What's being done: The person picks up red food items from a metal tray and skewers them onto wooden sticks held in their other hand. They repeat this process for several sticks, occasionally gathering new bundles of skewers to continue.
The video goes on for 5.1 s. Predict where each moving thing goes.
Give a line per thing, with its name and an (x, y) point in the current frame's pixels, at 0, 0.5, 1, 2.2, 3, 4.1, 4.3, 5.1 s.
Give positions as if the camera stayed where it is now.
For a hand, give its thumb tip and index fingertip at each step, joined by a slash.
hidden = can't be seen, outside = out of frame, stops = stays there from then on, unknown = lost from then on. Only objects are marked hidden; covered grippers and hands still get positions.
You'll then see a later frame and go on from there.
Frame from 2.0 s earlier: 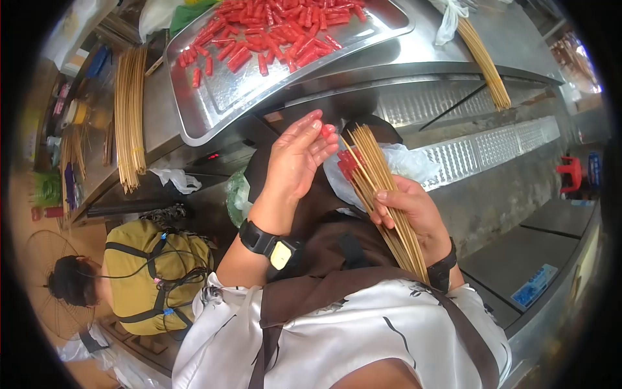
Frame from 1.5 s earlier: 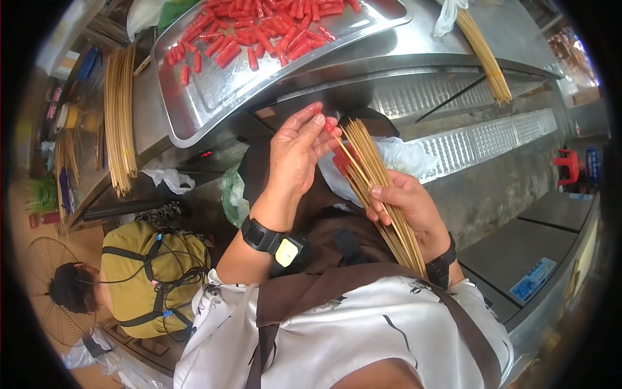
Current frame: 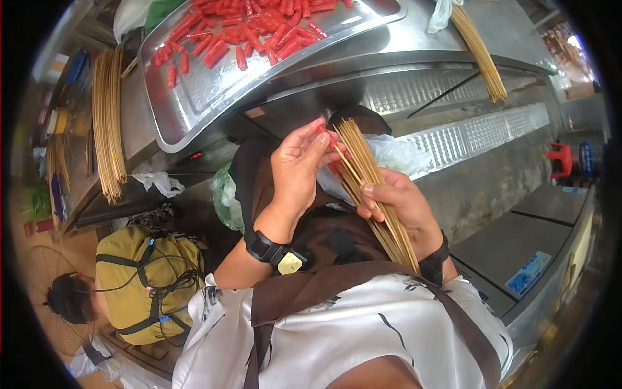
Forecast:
small red sausage: (328, 137) (328, 148) (337, 153) hidden hidden hidden hidden hidden
small red sausage: hidden hidden hidden hidden (316, 129) (322, 134) (325, 138) (332, 143)
left hand: (323, 136)/(324, 122) (321, 141)/(322, 132) (336, 129)/(335, 119) (225, 49)/(219, 32) (305, 124)/(307, 111) (321, 138)/(320, 120) (322, 141)/(320, 122) (331, 144)/(329, 132)
right hand: (367, 184)/(356, 180) (370, 186)/(361, 177) (373, 190)/(362, 181) (374, 184)/(370, 182) (363, 189)/(359, 189) (366, 184)/(361, 183) (365, 186)/(359, 184) (371, 188)/(362, 179)

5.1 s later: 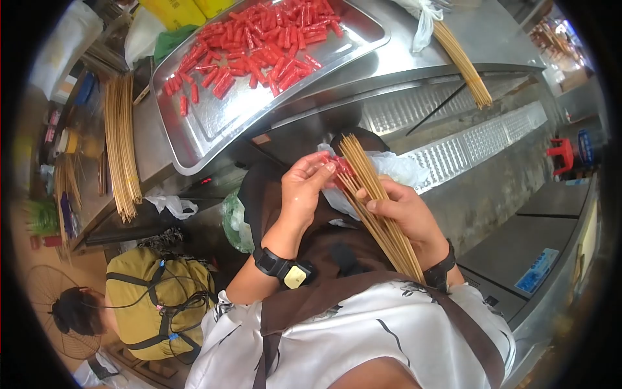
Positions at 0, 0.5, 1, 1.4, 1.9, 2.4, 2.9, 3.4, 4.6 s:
small red sausage: hidden hidden hidden hidden hidden (290, 137) (317, 157) (320, 158) (336, 176)
left hand: (331, 163)/(329, 153) (342, 149)/(339, 140) (332, 156)/(329, 153) (224, 82)/(219, 77) (261, 72)/(247, 73) (280, 128)/(280, 117) (303, 151)/(309, 145) (310, 154)/(311, 143) (332, 165)/(331, 158)
right hand: (369, 200)/(360, 193) (374, 200)/(363, 194) (371, 200)/(365, 196) (374, 193)/(370, 193) (375, 195)/(371, 193) (371, 196)/(368, 198) (360, 205)/(358, 204) (361, 202)/(360, 202) (364, 213)/(354, 199)

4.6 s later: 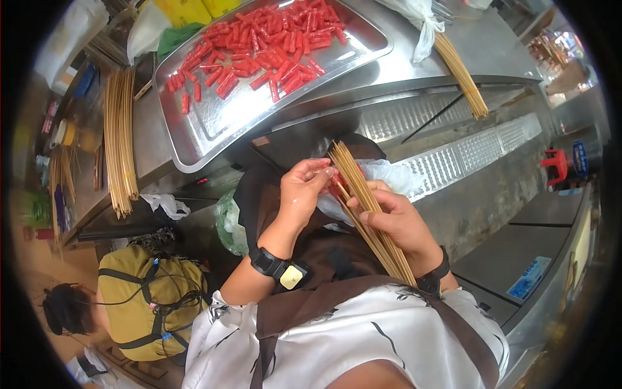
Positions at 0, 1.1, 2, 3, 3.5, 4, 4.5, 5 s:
bundle of wooden skewers: (371, 212) (380, 225) (378, 209) (371, 216) stops
left hand: (331, 170)/(330, 163) (322, 164)/(317, 161) (252, 86)/(257, 69) (306, 147)/(309, 135) (307, 145)/(309, 134) (307, 145)/(309, 135) (311, 151)/(309, 138) (311, 166)/(320, 156)
right hand: (362, 217)/(353, 204) (362, 207)/(356, 208) (370, 202)/(367, 202) (362, 206)/(358, 207) (362, 203)/(359, 205) unknown

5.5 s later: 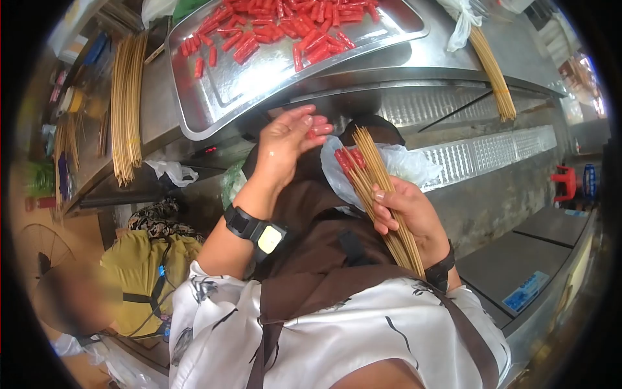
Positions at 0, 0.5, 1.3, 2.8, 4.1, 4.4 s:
bundle of wooden skewers: (387, 202) (387, 201) (388, 201) (394, 210) (400, 198) (404, 209)
small red sausage: (320, 129) (333, 137) (343, 143) hidden hidden hidden
left hand: (312, 122)/(318, 113) (326, 123)/(330, 116) (335, 132)/(340, 123) (344, 143)/(344, 136) (282, 68)/(295, 54) (280, 68)/(292, 63)

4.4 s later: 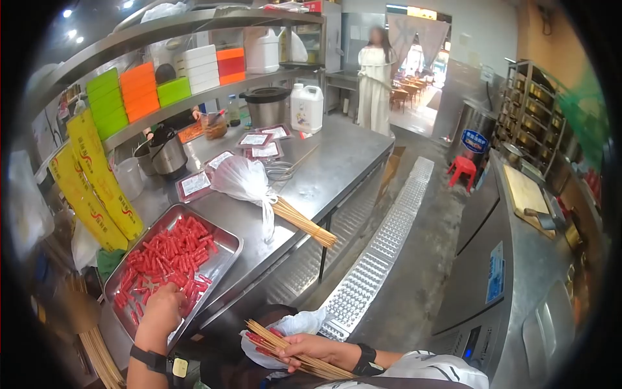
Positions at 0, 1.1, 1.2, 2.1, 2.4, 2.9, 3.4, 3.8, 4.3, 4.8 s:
bundle of wooden skewers: (296, 354) (279, 359) (279, 359) (278, 357) (278, 357) (281, 355) stops
small red sausage: hidden (231, 339) (232, 340) (231, 340) (238, 342) (244, 342) (252, 340) (256, 337) hidden hidden
left hand: (179, 312)/(183, 307) (220, 337)/(221, 330) (221, 337)/(221, 329) (227, 339)/(226, 331) (233, 340)/(232, 333) (238, 341)/(237, 333) (248, 335)/(246, 330) (254, 336)/(251, 330) (239, 330)/(239, 326) (243, 331)/(242, 329)

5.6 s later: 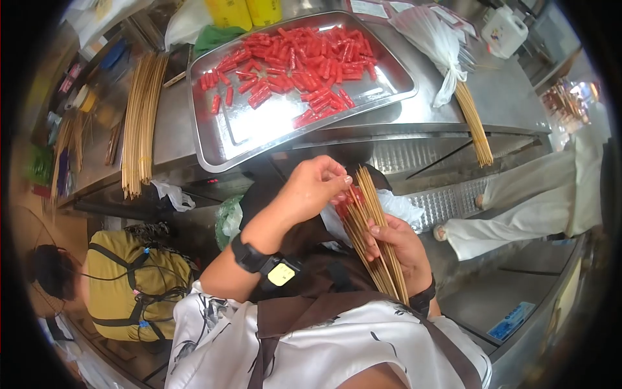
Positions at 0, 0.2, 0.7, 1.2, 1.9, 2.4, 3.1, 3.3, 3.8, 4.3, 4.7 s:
small red sausage: hidden hidden hidden (324, 172) (334, 178) (335, 183) (339, 185) (342, 187) (342, 195) hidden hidden
left hand: (346, 176)/(342, 174) (312, 119)/(309, 111) (298, 115)/(299, 106) (312, 165)/(319, 158) (326, 166)/(330, 158) (328, 175)/(329, 165) (334, 178)/(336, 172) (337, 180)/(339, 175) (339, 187)/(339, 184) (349, 184)/(346, 182) (349, 181)/(344, 179)

